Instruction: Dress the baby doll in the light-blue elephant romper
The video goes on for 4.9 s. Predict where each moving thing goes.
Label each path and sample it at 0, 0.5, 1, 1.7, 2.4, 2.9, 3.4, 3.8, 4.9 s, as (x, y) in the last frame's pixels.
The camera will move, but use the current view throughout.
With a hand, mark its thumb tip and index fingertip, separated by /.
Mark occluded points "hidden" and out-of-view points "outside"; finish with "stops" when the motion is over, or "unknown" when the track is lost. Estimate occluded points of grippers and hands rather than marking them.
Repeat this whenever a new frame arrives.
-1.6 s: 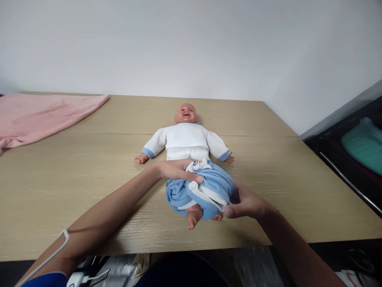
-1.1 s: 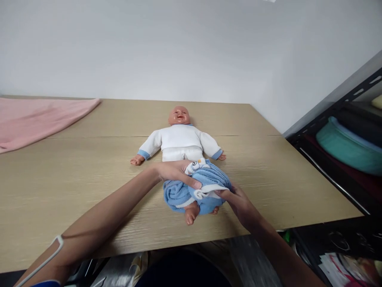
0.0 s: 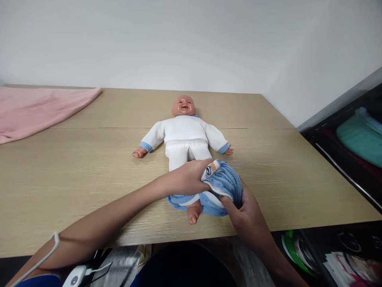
light-blue elephant romper: (218, 185) (216, 196) (213, 201) (213, 187) (207, 181) (200, 185) (195, 174) (195, 167) (193, 162)
left hand: (212, 187)/(214, 177) (203, 199)/(210, 177) (203, 199)/(210, 177) (213, 190)/(217, 170) (208, 184)/(209, 173) (189, 189)/(177, 181) (174, 164)/(171, 163) (181, 156)/(173, 154) (177, 143)/(173, 144)
right hand: (220, 190)/(219, 172) (225, 201)/(224, 196) (223, 207)/(221, 195) (221, 191)/(226, 176) (221, 188)/(217, 173) (219, 175)/(222, 173) (208, 156)/(210, 156) (202, 145)/(205, 148) (200, 139)/(200, 140)

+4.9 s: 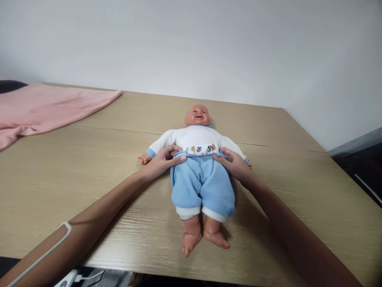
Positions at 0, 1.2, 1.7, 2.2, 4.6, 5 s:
left hand: (187, 156)/(183, 155) (186, 149)/(182, 152) (178, 153)/(178, 156) (181, 142)/(183, 146) (169, 143)/(176, 143) (170, 141)/(174, 145)
right hand: (212, 155)/(212, 154) (212, 147)/(211, 149) (220, 154)/(223, 160) (225, 145)/(219, 144) (234, 154)/(229, 162) (232, 149)/(230, 157)

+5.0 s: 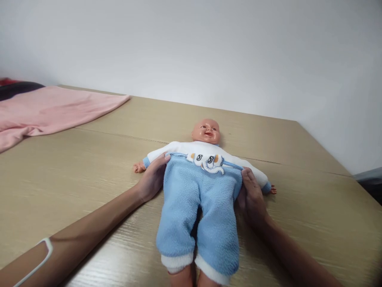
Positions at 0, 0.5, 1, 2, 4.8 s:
left hand: (172, 154)/(177, 158) (175, 157)/(174, 163) (173, 156)/(171, 158) (164, 176)/(167, 174) (191, 141)/(189, 145)
right hand: (242, 168)/(238, 176) (239, 170)/(237, 168) (187, 137)/(184, 134) (182, 147)/(169, 145) (192, 143)/(196, 142)

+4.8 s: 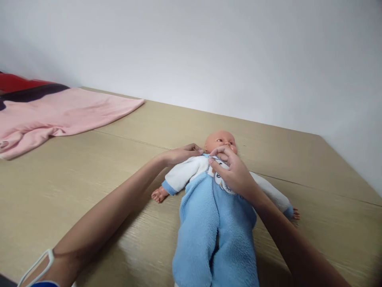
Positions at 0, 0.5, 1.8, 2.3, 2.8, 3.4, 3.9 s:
light-blue elephant romper: (215, 217) (217, 219) (219, 225) (210, 223) (216, 226) (222, 233) (219, 232)
baby doll in white top: (217, 195) (218, 197) (217, 195) (209, 193) (214, 196) stops
left hand: (206, 153)/(202, 156) (199, 179)/(190, 185) (230, 173)/(228, 170) (245, 185)/(244, 179) (263, 200)/(261, 196) (265, 208)/(261, 202) (275, 192)/(258, 185)
right hand: (209, 159)/(212, 157) (206, 164)/(210, 160) (262, 199)/(263, 179) (280, 214)/(279, 196) (278, 197)/(288, 182) (256, 206)/(255, 195) (272, 194)/(259, 197)

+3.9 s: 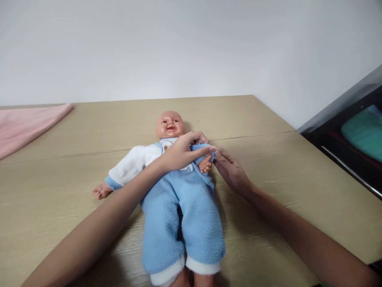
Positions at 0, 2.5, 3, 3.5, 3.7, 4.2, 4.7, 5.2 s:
left hand: (215, 148)/(205, 148) (191, 138)/(191, 134) (186, 139)/(192, 135) (185, 141)/(193, 138) (185, 142)/(193, 140) (186, 142)/(193, 142) (200, 151)/(200, 150) (206, 168)/(202, 165)

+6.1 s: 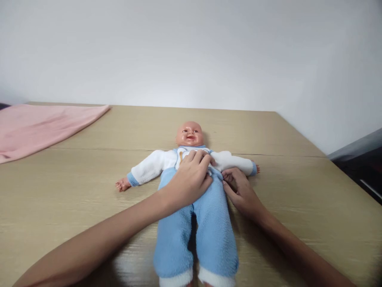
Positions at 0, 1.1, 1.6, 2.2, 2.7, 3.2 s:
light-blue elephant romper: (195, 209) (193, 207) (191, 213) (180, 213) (176, 211) (168, 212)
baby doll in white top: (193, 183) (192, 182) (194, 180) (181, 176) hidden hidden
left hand: (207, 172)/(214, 167) (231, 163)/(230, 153) (220, 146)/(215, 134) (185, 126)/(183, 129) unknown
right hand: (222, 180)/(222, 178) (228, 178)/(237, 189) (228, 161)/(222, 159) (198, 137)/(199, 138) (185, 136)/(193, 144) (190, 147)/(193, 149)

